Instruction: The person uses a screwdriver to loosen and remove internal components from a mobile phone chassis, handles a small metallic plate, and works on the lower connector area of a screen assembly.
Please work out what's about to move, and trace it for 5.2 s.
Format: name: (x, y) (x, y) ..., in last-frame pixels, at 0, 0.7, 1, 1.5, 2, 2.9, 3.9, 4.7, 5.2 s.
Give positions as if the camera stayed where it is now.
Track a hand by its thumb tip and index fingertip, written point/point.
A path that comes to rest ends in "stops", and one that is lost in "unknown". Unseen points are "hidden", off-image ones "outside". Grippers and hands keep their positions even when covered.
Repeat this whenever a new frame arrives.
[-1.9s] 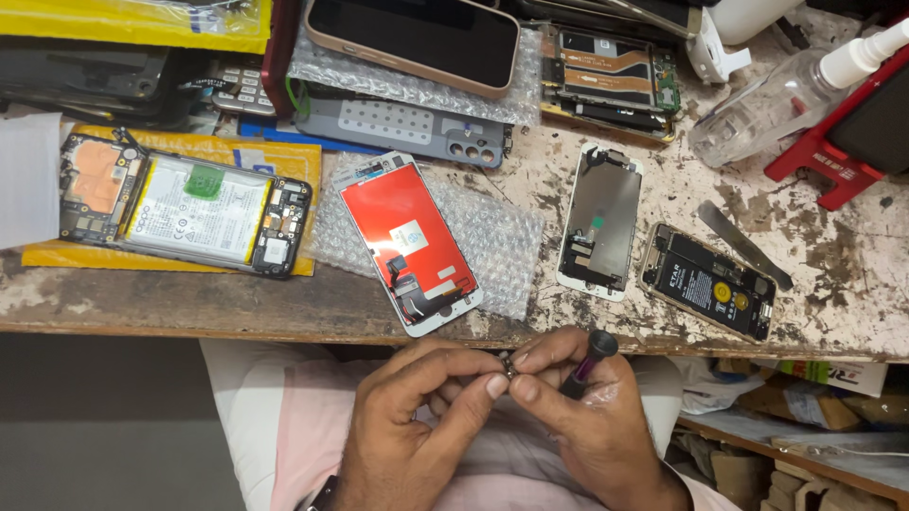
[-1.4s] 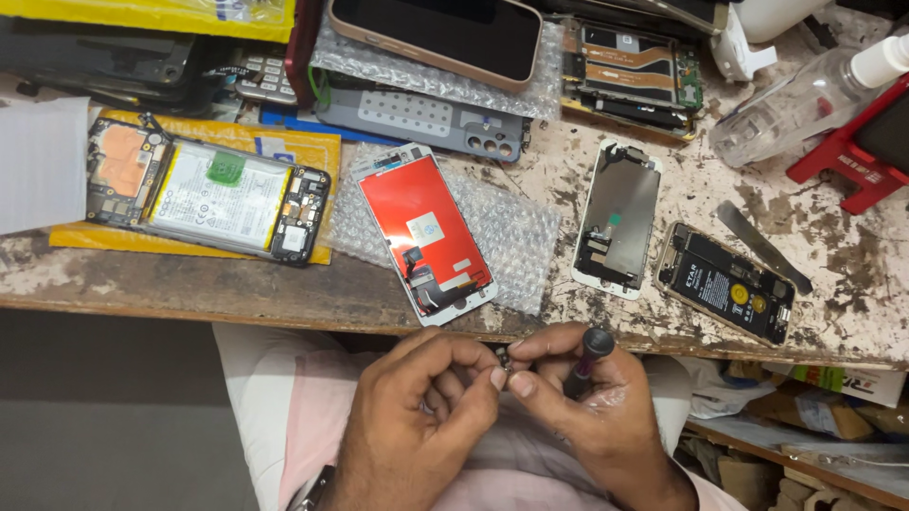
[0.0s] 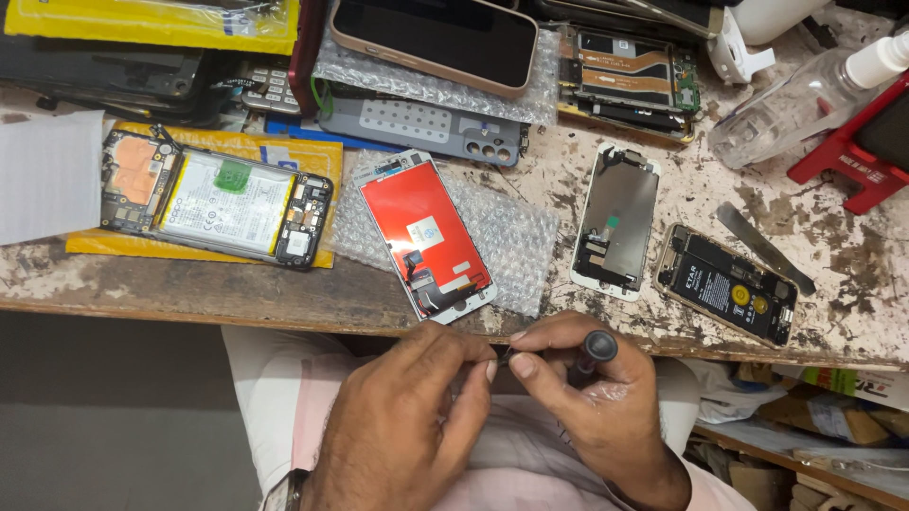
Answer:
white-framed phone screen with red backing: (426, 238) (426, 238) (426, 238) (426, 238) (424, 231) (415, 215) (423, 211) (466, 217) (474, 205)
black and purple screwdriver: (589, 361) (598, 348) (588, 368) (569, 364) (542, 311) (493, 312) (495, 268) (623, 322) (604, 308)
small metal plate: (503, 355) (514, 350) (507, 355) (514, 325) (511, 284) hidden hidden (548, 302) (548, 302)
left hand: (483, 378)/(477, 358) (483, 384)/(498, 357) (488, 384)/(488, 360) (450, 366)/(463, 319) (407, 347)/(440, 299) (423, 321)/(447, 287) (453, 302)/(442, 268) (445, 245)/(437, 212) (453, 214)/(451, 178)
right hand: (523, 365)/(524, 344) (532, 349)/(531, 333) (517, 368)/(518, 345) (530, 339)/(533, 318) (528, 299)/(527, 271) (495, 321)/(479, 284) (491, 300)/(491, 254) (535, 227)/(581, 208) (529, 212)/(558, 194)

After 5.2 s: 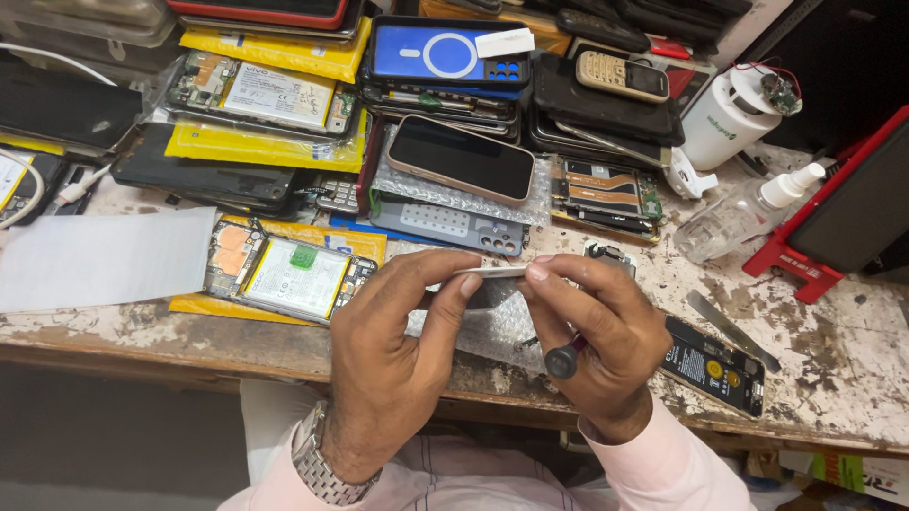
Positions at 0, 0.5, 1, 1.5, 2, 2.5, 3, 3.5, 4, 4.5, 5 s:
white-framed phone screen with red backing: (483, 284) (484, 284) (490, 279) (497, 278) stops
black and purple screwdriver: (572, 351) (571, 347) (584, 333) (582, 330) (585, 330) (587, 328) (577, 333) (577, 332) (575, 323) (569, 317) (568, 320)
left hand: (470, 280)/(469, 258) (473, 282)/(473, 256) (480, 281)/(483, 247) (468, 300)/(496, 258) (467, 298)/(497, 260) (468, 296)/(498, 258) (466, 284)/(489, 248) (467, 287)/(491, 247) (471, 281)/(493, 246) stops
right hand: (520, 288)/(534, 270) (521, 284)/(535, 268) (528, 273)/(549, 261) (528, 277)/(542, 267) (528, 274)/(544, 260) (533, 275)/(542, 271) (528, 268)/(543, 254) (528, 266)/(541, 257) stops

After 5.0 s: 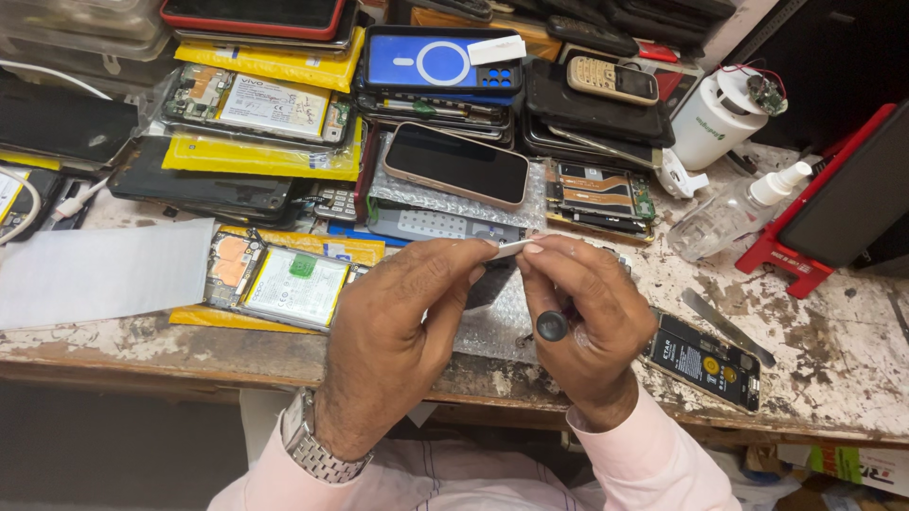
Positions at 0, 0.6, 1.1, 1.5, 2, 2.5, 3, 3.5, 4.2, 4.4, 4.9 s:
white-framed phone screen with red backing: (490, 275) (490, 281) (485, 284) (480, 282) (480, 281) (475, 290) (484, 278) (486, 276) (494, 277) (493, 278) (486, 276)
black and purple screwdriver: (560, 319) (552, 339) (562, 352) (614, 345) (563, 350) (536, 364) (614, 320) (658, 319) (689, 327) (597, 370) (557, 368)
small metal plate: (528, 338) (528, 338) (528, 338) (528, 338) (523, 337) (539, 325) (557, 311) (548, 305) (532, 295) (526, 291) (499, 268)
left hand: (465, 277)/(484, 241) (467, 282)/(486, 246) (459, 289)/(484, 253) (463, 287)/(472, 256) (466, 288)/(476, 254) (461, 298)/(473, 259) (473, 276)/(484, 240) (470, 297)/(484, 252) (478, 298)/(493, 249) (478, 298)/(492, 253) (473, 298)/(486, 254)
right hand: (519, 261)/(533, 252) (520, 263)/(540, 266) (512, 302)/(512, 293) (549, 301)/(560, 274) (549, 354)/(530, 326) (527, 366)/(520, 342) (575, 321)/(567, 286) (613, 331)/(595, 313) (608, 317)/(622, 300) (553, 309)/(553, 302) (528, 289)/(518, 293)

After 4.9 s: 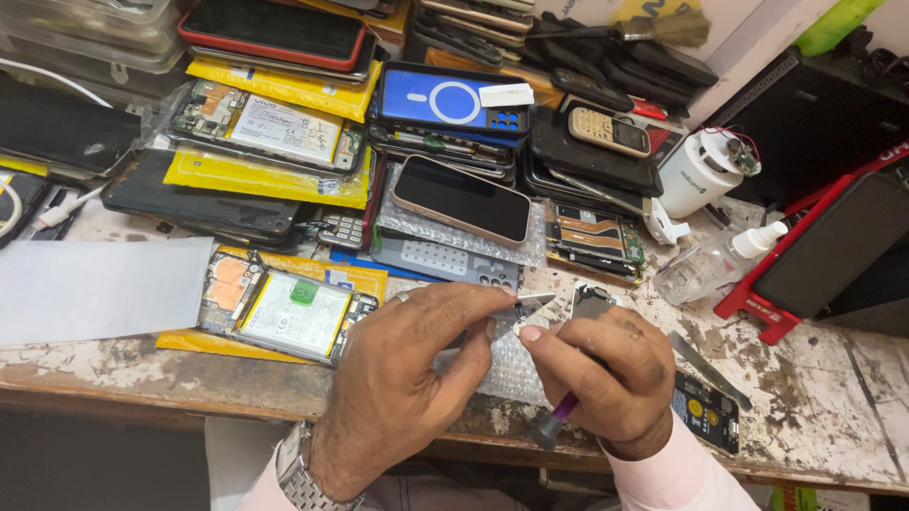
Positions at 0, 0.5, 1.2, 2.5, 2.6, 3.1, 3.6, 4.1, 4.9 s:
white-framed phone screen with red backing: (500, 315) (502, 315) (484, 314) (485, 319) (484, 316) (498, 328) (504, 347) (490, 372) (470, 363)
black and purple screwdriver: (564, 409) (554, 388) (562, 343) (579, 324) (577, 321) (563, 368) (584, 388) (542, 496) (589, 482)
left hand: (485, 336)/(503, 294) (486, 333)/(503, 295) (485, 326)/(499, 283) (503, 323)/(507, 292) (503, 322)/(503, 292) (502, 337)/(505, 308) (508, 351)/(503, 326) (444, 458)/(447, 453) (491, 426)/(500, 406)
right hand: (533, 328)/(529, 333) (520, 324)/(520, 314) (527, 308)/(527, 294) (525, 313)/(531, 284) (523, 312)/(531, 282) (518, 328)/(526, 298) (527, 351)/(548, 315) (526, 441)/(517, 427) (533, 444)/(533, 414)

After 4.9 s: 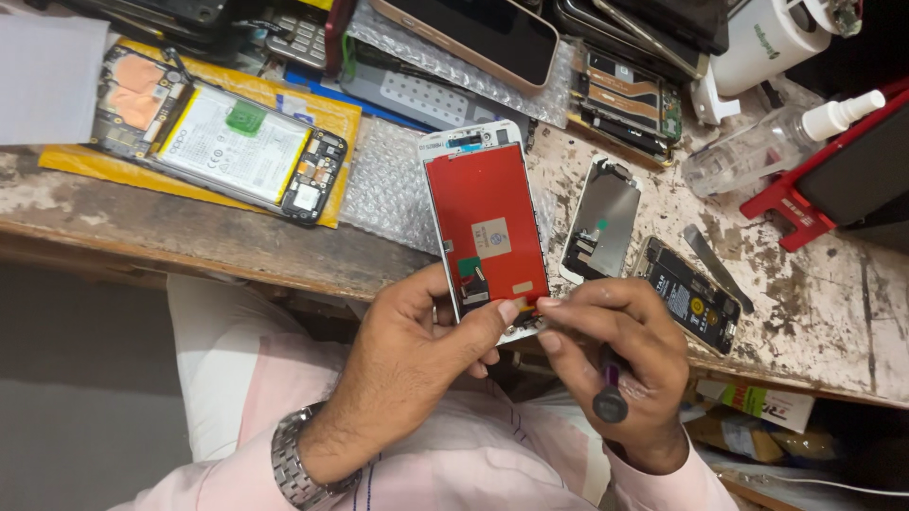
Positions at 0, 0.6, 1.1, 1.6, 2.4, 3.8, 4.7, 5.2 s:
black and purple screwdriver: (611, 380) (592, 390) (595, 387) (603, 361) (585, 365) (583, 399) (604, 356) (598, 325)
left hand: (505, 311)/(516, 288) (515, 329)/(520, 287) (506, 332)/(511, 270) (507, 326)/(515, 267) (500, 332)/(477, 205) (498, 322)/(476, 211) (534, 331)/(497, 228) (501, 324)/(493, 231)
right hand: (546, 333)/(556, 302) (536, 339)/(555, 316) (535, 339)/(552, 317) (548, 320)/(555, 302) (536, 321)/(545, 303) (539, 336)/(556, 321) (541, 340)/(538, 326) (541, 324)/(539, 309)

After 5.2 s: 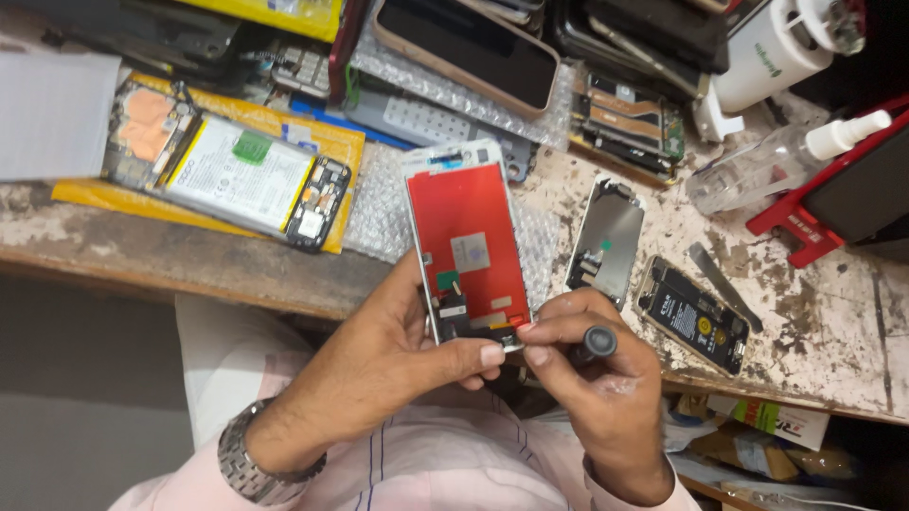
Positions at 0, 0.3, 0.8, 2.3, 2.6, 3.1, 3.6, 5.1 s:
black and purple screwdriver: (588, 351) (585, 357) (599, 353) (580, 342) (577, 341) (640, 355) (578, 356) (578, 322)
left hand: (490, 354)/(482, 261) (497, 360)/(476, 264) (500, 358)/(474, 269) (486, 369)/(466, 239) (490, 375)/(470, 239) (500, 366)/(468, 243) (482, 338)/(467, 245) (475, 349)/(464, 271)
right hand: (532, 351)/(529, 336) (527, 356)/(521, 348) (554, 355)/(540, 338) (643, 325)/(592, 331) (636, 319)/(585, 325) (609, 339)/(588, 332) (506, 365)/(518, 323) (515, 349)/(533, 306)

